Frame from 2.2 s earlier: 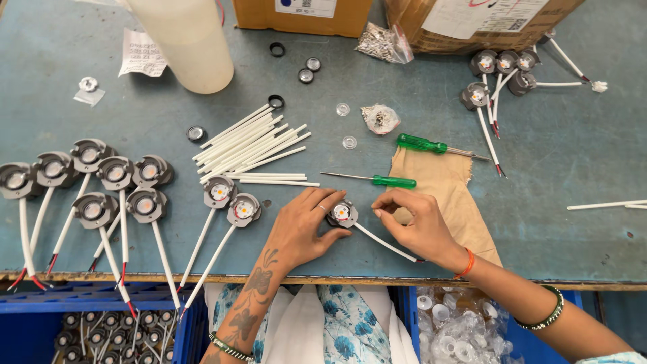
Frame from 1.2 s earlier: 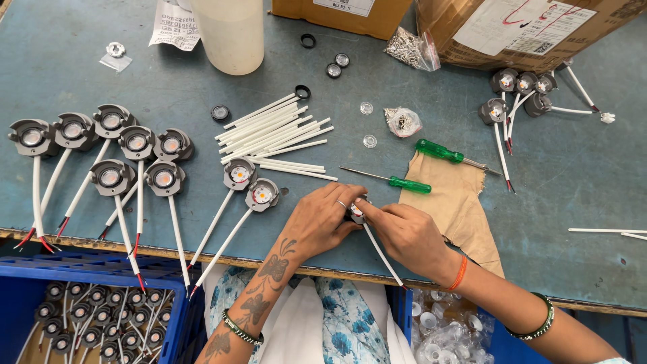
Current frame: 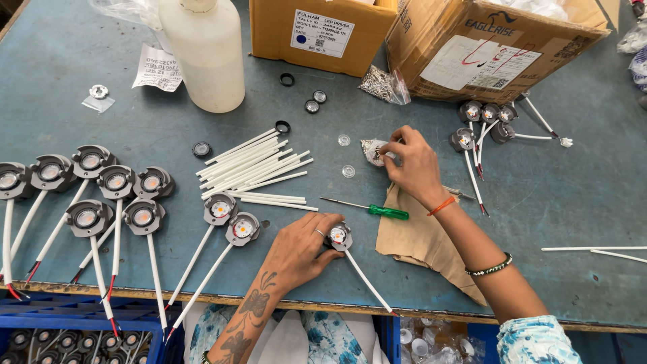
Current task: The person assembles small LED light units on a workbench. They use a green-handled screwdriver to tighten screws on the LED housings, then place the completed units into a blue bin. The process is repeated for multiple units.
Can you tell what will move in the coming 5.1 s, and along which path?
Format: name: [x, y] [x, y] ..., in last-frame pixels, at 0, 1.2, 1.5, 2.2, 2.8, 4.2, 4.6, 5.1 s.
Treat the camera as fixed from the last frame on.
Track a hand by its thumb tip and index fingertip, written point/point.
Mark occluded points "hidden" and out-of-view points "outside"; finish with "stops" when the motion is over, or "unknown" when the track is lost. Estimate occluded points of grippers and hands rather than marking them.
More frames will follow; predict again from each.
right hand: [387, 156]/[384, 151] [384, 156]/[381, 152] [386, 153]/[389, 150] [386, 230]/[379, 221] [361, 245]/[355, 237] [351, 251]/[348, 243] stops

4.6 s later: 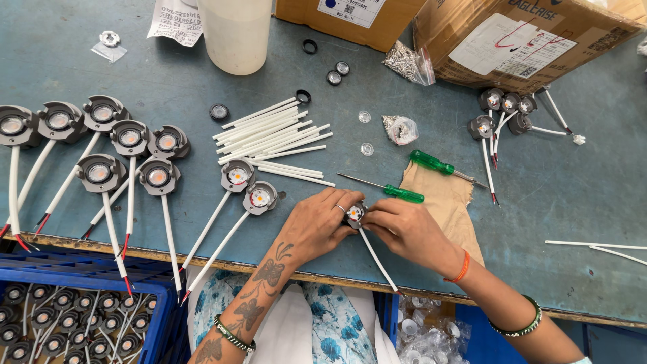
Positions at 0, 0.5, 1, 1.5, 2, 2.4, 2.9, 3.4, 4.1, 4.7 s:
grey LED housing with white cable: [356, 213] [355, 213] [356, 213] [361, 216] [354, 215] [348, 214] [341, 212] [349, 214] stops
left hand: [354, 233]/[359, 196] [351, 233]/[359, 195] [346, 229]/[359, 193] [352, 231]/[364, 202] [324, 226]/[332, 191] [317, 231]/[325, 193] [340, 231]/[341, 195] [349, 235]/[351, 197] stops
right hand: [370, 229]/[367, 222] [371, 233]/[367, 223] [369, 236]/[371, 229] [377, 242]/[367, 226] unknown

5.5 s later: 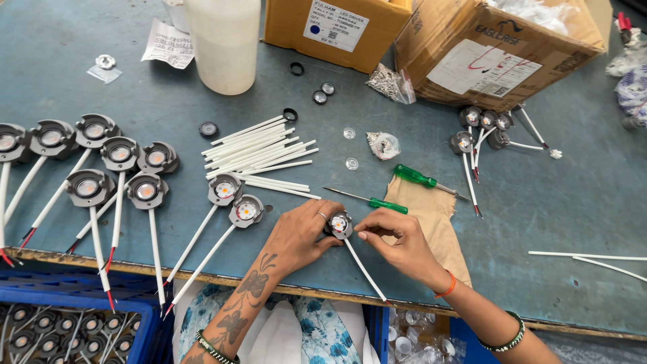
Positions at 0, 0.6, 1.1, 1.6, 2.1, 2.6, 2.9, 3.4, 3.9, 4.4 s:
thin green-handled screwdriver: [371, 201] [371, 201] [371, 201] [371, 201] [371, 201] [371, 201] [371, 201] [373, 204] [398, 216] [399, 227]
left hand: [339, 243]/[340, 209] [339, 243]/[340, 209] [339, 243]/[339, 209] [339, 242]/[341, 209] [339, 241]/[340, 209] [340, 242]/[340, 208] [340, 241]/[340, 209] [341, 243]/[343, 203] [342, 233]/[342, 200] [353, 237]/[367, 231]
right hand: [361, 235]/[357, 229] [355, 236]/[348, 230] [354, 238]/[348, 228] [350, 239]/[350, 231] [349, 240]/[349, 229] [354, 240]/[350, 230] [353, 241]/[353, 231] [377, 214]/[377, 199] [417, 227]/[397, 208] [420, 250]/[387, 220]

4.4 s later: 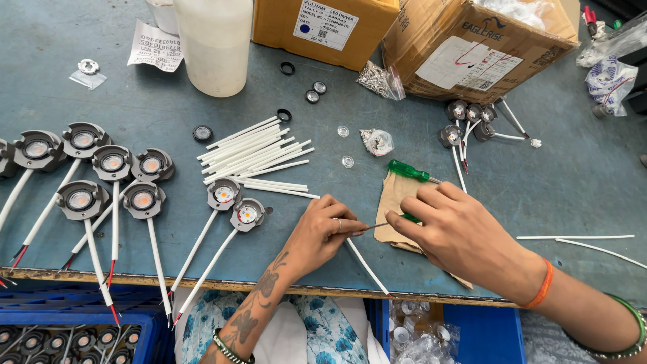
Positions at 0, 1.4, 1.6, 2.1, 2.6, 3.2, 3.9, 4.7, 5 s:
thin green-handled screwdriver: [400, 220] [393, 228] [394, 227] [395, 228] [392, 227] [391, 226] [387, 222] [394, 221] [399, 225]
left hand: [353, 233]/[366, 226] [340, 241]/[351, 205] [339, 241]/[350, 205] [339, 240]/[350, 206] [340, 239]/[350, 206] [339, 238]/[349, 206] [340, 239]/[348, 205] [348, 247]/[344, 209] [351, 248]/[343, 215]
right hand: [420, 242]/[387, 214] [406, 239]/[400, 224] [405, 236]/[411, 224] [400, 238]/[414, 224] [397, 235]/[406, 219] [394, 240]/[400, 222] [400, 233]/[391, 215] [410, 234]/[399, 221] [410, 233]/[400, 214]

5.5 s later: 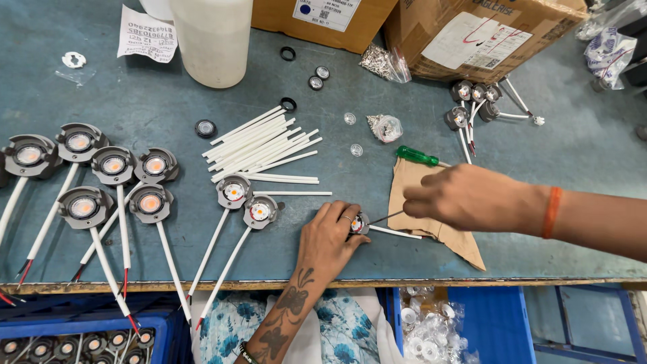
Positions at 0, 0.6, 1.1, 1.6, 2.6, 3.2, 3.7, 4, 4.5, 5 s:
thin green-handled screwdriver: [411, 209] [422, 213] [421, 214] [426, 217] [421, 218] [427, 219] [420, 213] [428, 215] [429, 219] [426, 212]
left hand: [367, 242]/[358, 209] [366, 241]/[360, 209] [364, 234]/[360, 202] [366, 238]/[361, 207] [361, 237]/[361, 205] [362, 234]/[362, 203] [362, 233]/[361, 202] [361, 230]/[362, 199] [364, 235]/[363, 204] [360, 228]/[361, 198]
right hand: [432, 219]/[419, 205] [422, 211]/[426, 210] [443, 217]/[414, 201] [433, 229]/[424, 212] [439, 228]/[422, 212] [421, 216]/[423, 220] [445, 212]/[420, 200] [428, 217]/[428, 217] [437, 233]/[430, 218] [427, 218]/[423, 212]

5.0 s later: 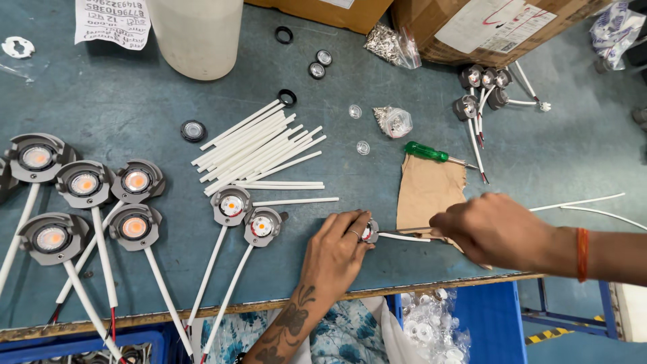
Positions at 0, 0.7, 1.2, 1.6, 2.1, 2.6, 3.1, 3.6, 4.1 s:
right hand: [441, 235]/[435, 225] [462, 240]/[435, 223] [431, 236]/[439, 243] [451, 238]/[431, 217] [433, 226]/[434, 234] [457, 238]/[438, 219] [442, 237]/[432, 228] [448, 244]/[445, 224] [448, 238]/[436, 216]

